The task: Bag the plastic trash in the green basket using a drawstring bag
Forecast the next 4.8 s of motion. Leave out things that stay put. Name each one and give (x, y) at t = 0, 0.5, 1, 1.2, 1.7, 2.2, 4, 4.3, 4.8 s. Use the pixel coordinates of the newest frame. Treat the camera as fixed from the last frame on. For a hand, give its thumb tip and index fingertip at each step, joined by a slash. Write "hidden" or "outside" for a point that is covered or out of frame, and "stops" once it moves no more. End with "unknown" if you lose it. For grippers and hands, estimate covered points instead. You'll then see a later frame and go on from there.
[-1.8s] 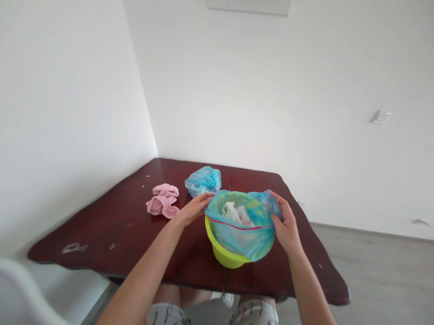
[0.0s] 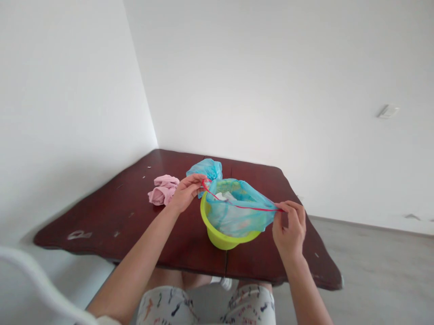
blue drawstring bag with white and orange trash: (239, 209) (238, 207) (239, 207) (239, 211) (237, 207) (237, 204) (235, 214) (237, 219) (238, 217)
left hand: (204, 183)/(203, 179) (211, 185)/(205, 184) (208, 171)/(211, 176) (205, 171)/(208, 177) (212, 168)/(220, 172) (215, 168)/(225, 166) (176, 185)/(180, 197) (195, 173)/(208, 191) (267, 253)/(255, 211)
right hand: (280, 210)/(274, 206) (276, 198)/(273, 200) (274, 198)/(273, 199) (289, 203)/(285, 202) (274, 194)/(268, 188) (280, 190)/(266, 182) (298, 222)/(285, 209) (301, 208)/(275, 202) (258, 200)/(241, 195)

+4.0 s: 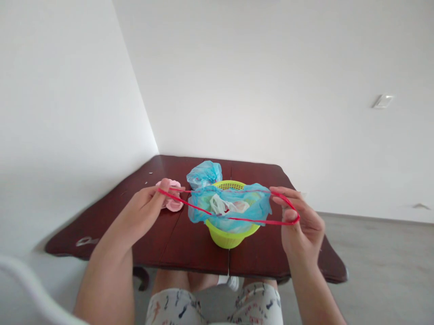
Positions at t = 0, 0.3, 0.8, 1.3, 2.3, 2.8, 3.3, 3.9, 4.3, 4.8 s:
blue drawstring bag with white and orange trash: (229, 208) (231, 212) (233, 211) (228, 221) (228, 217) (228, 215) (225, 216) (232, 213) stops
left hand: (173, 185)/(179, 197) (190, 172)/(204, 188) (261, 243)/(250, 206) (236, 194)/(242, 196) (219, 180)/(227, 195) (221, 180)/(231, 192) (231, 195)/(227, 187) (249, 224)/(241, 197) (231, 192)/(230, 211) (240, 201)/(231, 230)
right hand: (287, 210)/(275, 199) (290, 198)/(266, 194) (249, 193)/(235, 190) (237, 213)/(218, 209) (237, 192)/(237, 199) (242, 201)/(239, 206) (221, 209)/(227, 197) (231, 209)/(229, 217) (236, 209)/(228, 202) (240, 206)/(238, 210)

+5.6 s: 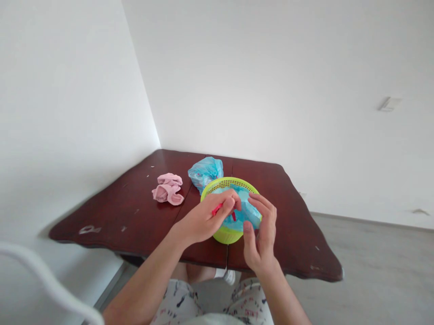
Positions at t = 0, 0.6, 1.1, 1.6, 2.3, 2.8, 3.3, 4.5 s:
blue drawstring bag with white and orange trash: (237, 209) (236, 214) (233, 207) (233, 206) (231, 206) (246, 181) (246, 155) (235, 169)
pink cloth: (167, 189) (167, 189) (167, 189) (167, 189) (167, 189) (167, 189) (167, 189) (182, 192)
left hand: (236, 197)/(239, 213) (237, 232)/(261, 201) (218, 219)/(225, 211) (226, 212)/(226, 218) (212, 232)/(210, 209) (213, 229)/(209, 207) (197, 228)/(195, 212) (182, 193)/(178, 188)
right hand: (246, 219)/(247, 201) (242, 202)/(238, 208) (253, 185)/(250, 193) (226, 226)/(226, 201) (240, 207)/(239, 205) (262, 147)/(265, 144) (241, 153)/(242, 155) (260, 221)/(258, 223)

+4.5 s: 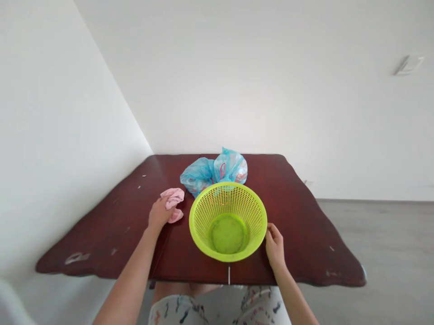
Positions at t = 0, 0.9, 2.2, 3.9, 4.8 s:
green plastic basket: (228, 221) (228, 221) (230, 243) (238, 223) (237, 215)
pink cloth: (173, 203) (282, 249) (227, 234) (239, 247) (329, 219)
left hand: (175, 203)/(170, 198) (281, 276)/(288, 225) (206, 284)/(193, 249) (233, 267)/(210, 238) (226, 243)/(197, 208)
right hand: (263, 227)/(261, 229) (286, 225)/(260, 215) (237, 233)/(230, 239) (217, 243)/(219, 232) (339, 212)/(355, 201)

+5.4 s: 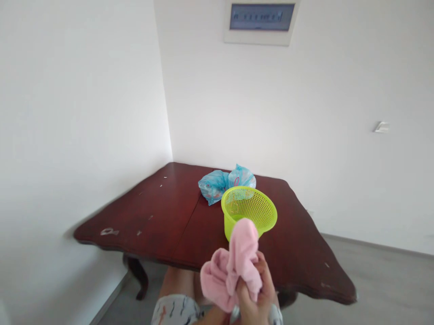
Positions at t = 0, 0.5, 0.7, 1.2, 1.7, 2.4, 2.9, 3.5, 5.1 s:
pink cloth: (233, 265) (198, 303) (196, 317) (191, 230) (191, 226) (177, 223) (179, 209) (177, 208) (174, 204)
right hand: (244, 274)/(251, 260) outside/(205, 306) outside/(202, 322) outside/(232, 319) (249, 309)/(241, 303) (268, 279)/(263, 276) (262, 263)/(269, 251) (262, 266)/(263, 255) (274, 256)/(273, 251)

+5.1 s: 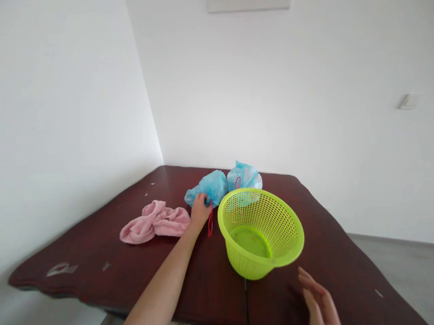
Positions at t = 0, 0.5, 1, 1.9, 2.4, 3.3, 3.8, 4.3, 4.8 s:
small tied blue drawstring bag: (210, 188) (213, 189) (218, 189) (225, 195) (230, 200) stops
green plastic basket: (258, 232) (245, 244) (231, 257) (224, 247) stops

